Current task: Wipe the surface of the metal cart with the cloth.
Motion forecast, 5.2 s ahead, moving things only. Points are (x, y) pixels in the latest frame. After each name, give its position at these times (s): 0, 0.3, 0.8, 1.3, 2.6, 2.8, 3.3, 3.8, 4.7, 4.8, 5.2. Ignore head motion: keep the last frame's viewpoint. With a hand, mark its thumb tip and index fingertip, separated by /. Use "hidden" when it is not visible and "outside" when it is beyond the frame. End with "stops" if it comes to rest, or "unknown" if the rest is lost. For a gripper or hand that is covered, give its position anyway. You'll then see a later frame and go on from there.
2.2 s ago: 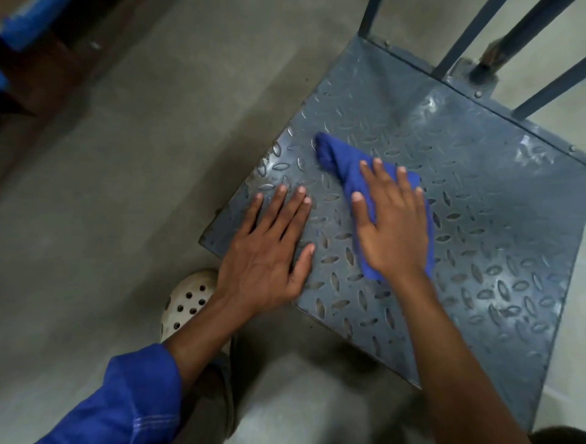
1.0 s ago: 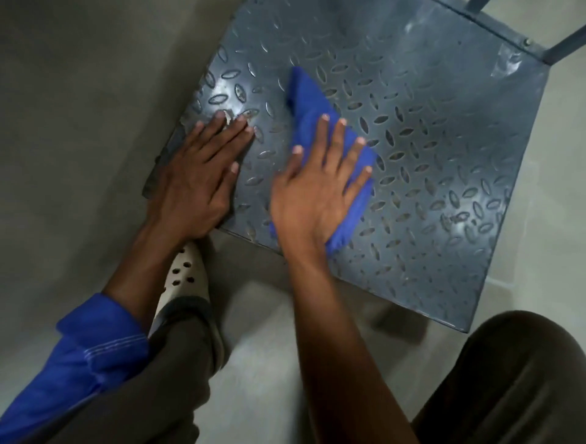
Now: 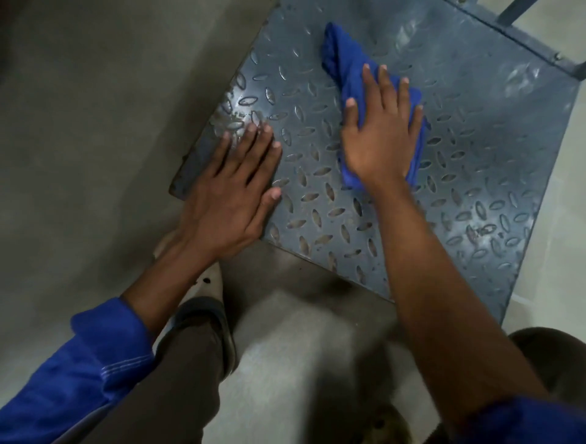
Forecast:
blue cloth: (374, 107) (335, 149) (342, 109) (411, 143) (353, 166) (293, 210) (349, 184) (374, 157) (269, 108) (227, 139) (227, 171)
left hand: (276, 179)/(272, 132) (308, 230)/(312, 183) (320, 239)/(331, 190) (372, 282)/(353, 220) (369, 318)/(391, 265) (368, 327)/(374, 291) (340, 313)/(372, 275) (295, 302)/(318, 256) (316, 295)/(311, 247) (320, 294)/(308, 246) (322, 295)/(311, 247)
right hand: (356, 97)/(375, 66) (319, 154)/(308, 118) (320, 106)/(319, 69) (387, 133)/(399, 97) (325, 163)/(326, 121) (267, 226)/(252, 183) (324, 198)/(313, 156) (352, 154)/(350, 114) (239, 102)/(229, 66) (189, 146)/(173, 112) (191, 177)/(171, 141)

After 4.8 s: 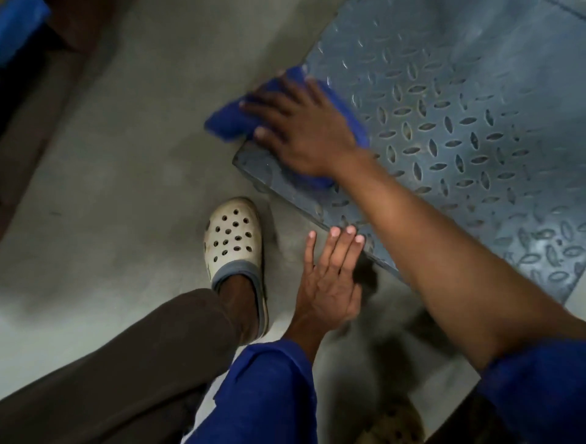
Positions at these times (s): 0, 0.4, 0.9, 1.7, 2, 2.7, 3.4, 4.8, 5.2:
blue cloth: (288, 121) (286, 149) (387, 204) (380, 223) (324, 167) (317, 205) (430, 221) outside (537, 273)
left hand: (355, 277)/(350, 229) (357, 279)/(353, 230) (311, 265)/(352, 229) (322, 111)/(350, 103) (324, 107)/(356, 88) (318, 92)/(356, 76) (345, 133)/(353, 87) (492, 201)/(503, 155) (490, 197)/(500, 155)
right hand: (257, 124)/(246, 94) (255, 151)/(241, 119) (366, 197)/(373, 159) (358, 221)/(379, 188) (295, 152)/(317, 121) (293, 209)/(307, 173) (419, 206)/(455, 187) outside (518, 272)/(559, 248)

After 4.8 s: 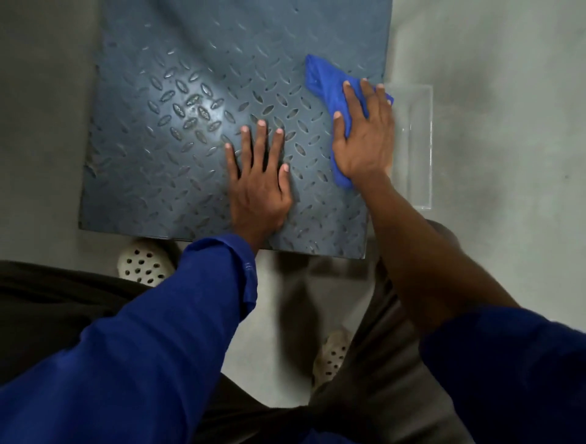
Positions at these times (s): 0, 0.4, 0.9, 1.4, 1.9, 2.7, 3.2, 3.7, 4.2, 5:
blue cloth: (348, 114) (336, 198) (346, 126) (346, 211) (348, 179) (355, 80) (347, 119) (338, 66) (361, 26) (271, 25)
left hand: (282, 161)/(272, 124) (281, 159)/(273, 123) (290, 154)/(278, 117) (298, 156)/(282, 121) (299, 155)/(283, 119) (297, 148)/(286, 113) (311, 152)/(297, 104) (279, 97)/(261, 50) (273, 85)/(249, 33) (253, 80)/(228, 36)
right hand: (343, 109)/(354, 83) (323, 204)/(342, 173) (336, 121)/(353, 97) (337, 214)/(360, 191) (342, 176)/(363, 153) (351, 80)/(368, 56) (342, 123)/(355, 102) (320, 67)/(349, 47) (357, 25)/(384, 6) (253, 26)/outside

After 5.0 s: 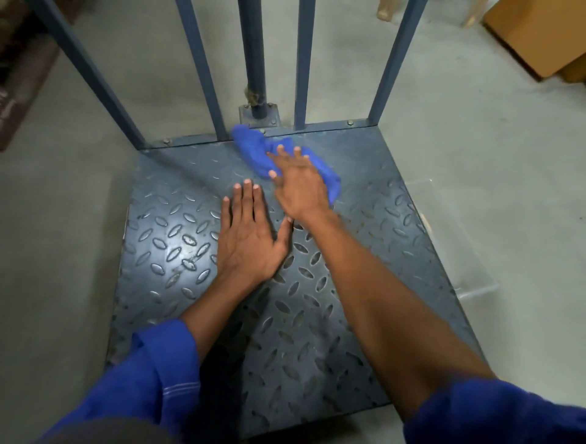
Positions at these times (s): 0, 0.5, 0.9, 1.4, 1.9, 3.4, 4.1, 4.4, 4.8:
blue cloth: (288, 165) (274, 164) (309, 181) (302, 187) (306, 184) (315, 180) (364, 163) (376, 171) (295, 158)
left hand: (288, 211)/(252, 182) (273, 223)/(239, 191) (256, 237)/(210, 208) (255, 235)/(209, 207) (256, 236)/(210, 208) (261, 237)/(233, 208) (277, 189)/(257, 162) (284, 183)/(263, 157) (282, 184)/(257, 159)
right hand: (274, 169)/(271, 149) (256, 169)/(258, 147) (266, 173)/(267, 143) (295, 175)/(277, 151) (278, 173)/(289, 158) (299, 160)/(280, 147) (357, 155)/(352, 148) (343, 159)/(363, 141) (286, 162)/(273, 133)

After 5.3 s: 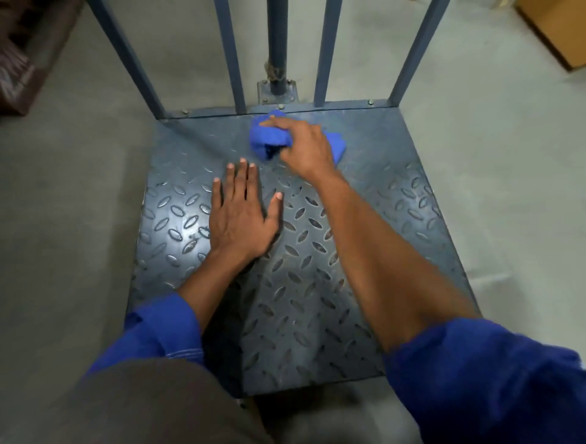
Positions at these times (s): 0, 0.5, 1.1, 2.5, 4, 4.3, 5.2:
blue cloth: (293, 140) (254, 136) (266, 155) (329, 165) (260, 189) (257, 172) (146, 212)
left hand: (277, 188)/(247, 160) (265, 202)/(234, 171) (224, 216)/(181, 190) (268, 215)/(243, 186) (228, 259)/(183, 226) (217, 265)/(171, 233) (215, 270)/(169, 240)
right hand: (284, 145)/(266, 119) (252, 138)/(238, 108) (248, 161)/(238, 140) (316, 170)/(296, 139) (242, 198)/(226, 165) (260, 185)/(243, 139) (161, 226)/(119, 203)

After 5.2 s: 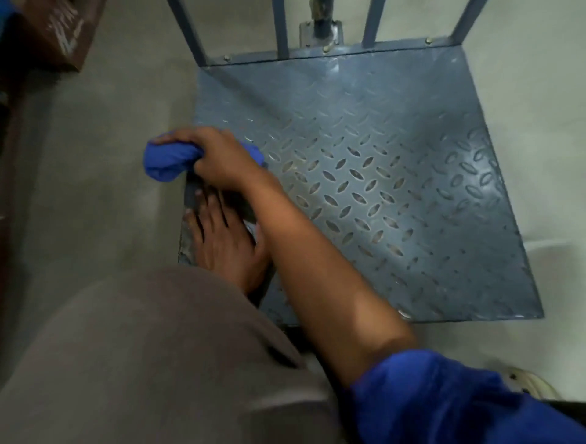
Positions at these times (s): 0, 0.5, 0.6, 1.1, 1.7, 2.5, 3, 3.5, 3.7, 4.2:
blue cloth: (197, 158) (494, 170) (471, 161) (433, 168) (312, 171) (230, 184) (505, 214) (458, 190) (415, 206) (454, 199)
left hand: (259, 217)/(216, 187) (337, 204)/(307, 164) (341, 201)/(309, 161) (304, 224)/(262, 184) (274, 243)/(236, 207) (265, 256)/(230, 225) (362, 245)/(339, 196) (358, 244)/(330, 191) (356, 243)/(330, 192) (352, 250)/(325, 197)
right hand: (211, 172)/(173, 149) (471, 160)/(480, 122) (431, 158)/(442, 118) (410, 178)/(399, 137) (291, 188)/(275, 145) (243, 202)/(209, 161) (475, 209)/(497, 168) (458, 218)/(465, 168) (403, 229)/(390, 188) (424, 208)/(437, 167)

